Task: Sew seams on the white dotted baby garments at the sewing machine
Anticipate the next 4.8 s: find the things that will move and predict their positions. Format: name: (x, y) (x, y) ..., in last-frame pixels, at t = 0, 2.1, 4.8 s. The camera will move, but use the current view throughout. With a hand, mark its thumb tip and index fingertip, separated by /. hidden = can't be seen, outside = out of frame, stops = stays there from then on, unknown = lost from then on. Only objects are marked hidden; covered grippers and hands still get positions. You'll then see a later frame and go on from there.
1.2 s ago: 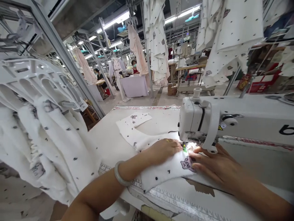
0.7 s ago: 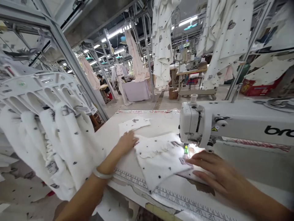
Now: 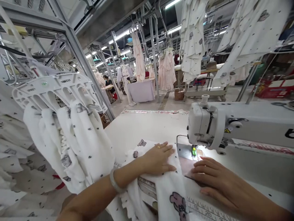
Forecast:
small white dotted garment panel with ruffle: (158, 181) (146, 132) (146, 132)
large white dotted garment panel with bear prints: (94, 144) (60, 179) (155, 178)
left hand: (178, 170)/(177, 154) (42, 176)/(55, 174) (164, 120)/(159, 121)

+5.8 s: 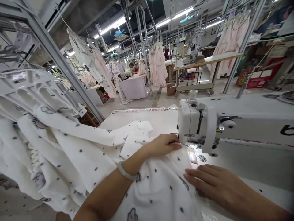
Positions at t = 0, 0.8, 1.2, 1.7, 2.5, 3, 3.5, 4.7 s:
small white dotted garment panel with ruffle: (137, 133) (137, 133) (137, 133) (137, 133) (138, 134) (140, 133) (191, 212) (187, 208)
large white dotted garment panel with bear prints: (149, 178) (144, 166) (142, 166) (141, 163) (142, 160) (137, 163) (133, 161) (130, 166)
left hand: (181, 147)/(178, 149) (186, 160)/(180, 160) (185, 160)/(181, 156) (182, 159)/(181, 158) (179, 150)/(179, 149) (185, 177)/(191, 174) (193, 176)/(190, 167) (185, 182)/(189, 168)
right hand: (201, 181)/(184, 176) (198, 182)/(191, 183) (198, 172)/(187, 169) (197, 171)/(188, 171) (196, 167)/(189, 162) (200, 169)/(194, 170) (201, 174)/(195, 173) (198, 182)/(192, 179)

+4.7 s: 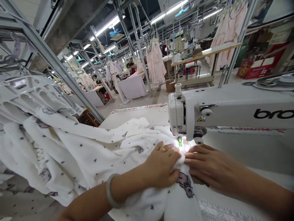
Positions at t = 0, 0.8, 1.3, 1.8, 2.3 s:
left hand: (178, 171)/(182, 158) (174, 153)/(175, 148) (175, 158)/(180, 159) (179, 162)/(185, 161) (183, 167)/(187, 168)
right hand: (189, 169)/(184, 168) (185, 161)/(182, 156) (190, 163)/(191, 169) (191, 174)/(191, 177) (193, 177)/(193, 184)

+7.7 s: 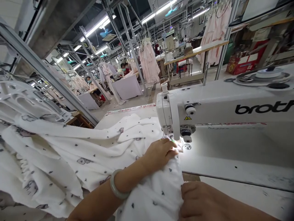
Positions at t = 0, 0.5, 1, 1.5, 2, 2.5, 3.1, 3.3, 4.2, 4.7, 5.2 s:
small white dotted garment panel with ruffle: hidden hidden hidden hidden (152, 210) (149, 210) (152, 211) (153, 213) (155, 201) (158, 193) (162, 196)
large white dotted garment panel with bear prints: (126, 155) (127, 157) (126, 155) (126, 154) (126, 151) (125, 150) (127, 150) (127, 150) (126, 147) (126, 145) (128, 147)
left hand: (175, 150)/(175, 149) (174, 164)/(180, 155) (170, 156)/(176, 154) (168, 158)/(176, 153) (166, 154)/(175, 149) (167, 156)/(176, 153) (174, 157)/(177, 156) (172, 162)/(176, 158) (168, 155)/(173, 154) (167, 147)/(170, 147) (175, 163)/(173, 156)

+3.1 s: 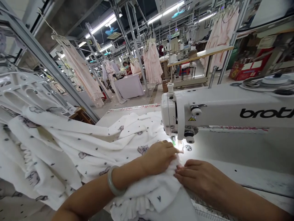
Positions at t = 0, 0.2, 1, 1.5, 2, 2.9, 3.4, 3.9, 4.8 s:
small white dotted garment panel with ruffle: (152, 207) (152, 210) (154, 198) (157, 191) (162, 194) (159, 192) (160, 194) (158, 191) (166, 178)
large white dotted garment panel with bear prints: (129, 147) (129, 147) (127, 145) (128, 142) (129, 144) (128, 146) (130, 145) (130, 145) (131, 141)
left hand: (174, 157)/(178, 157) (173, 162)/(177, 158) (169, 154)/(174, 154) (168, 147)/(171, 148) (176, 162)/(174, 155) (175, 162)/(170, 158) (170, 161)/(173, 161) (170, 164)/(175, 161) (170, 154)/(174, 152)
right hand: (181, 175)/(175, 182) (179, 175)/(176, 183) (180, 168)/(173, 172) (178, 158)/(177, 167) (182, 154)/(176, 156) (183, 169)/(183, 177) (182, 170)/(190, 180) (181, 163)/(174, 161) (182, 156)/(178, 155)

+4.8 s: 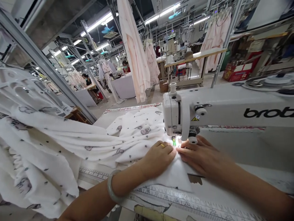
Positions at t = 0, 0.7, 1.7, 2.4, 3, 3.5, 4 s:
large white dotted garment panel with bear prints: (131, 142) (129, 144) (130, 142) (130, 143) (130, 143) (128, 138) (127, 137)
left hand: (171, 155)/(174, 152) (166, 158)/(170, 158) (169, 158)/(170, 159) (176, 164)/(175, 167) (176, 167)/(175, 168) (169, 150)/(173, 148) (166, 149)/(173, 145)
right hand: (183, 156)/(179, 156) (185, 179)/(179, 187) (187, 185)/(173, 173) (185, 169)/(192, 177) (187, 169)/(189, 175) (182, 162)/(175, 152) (184, 160)/(177, 151)

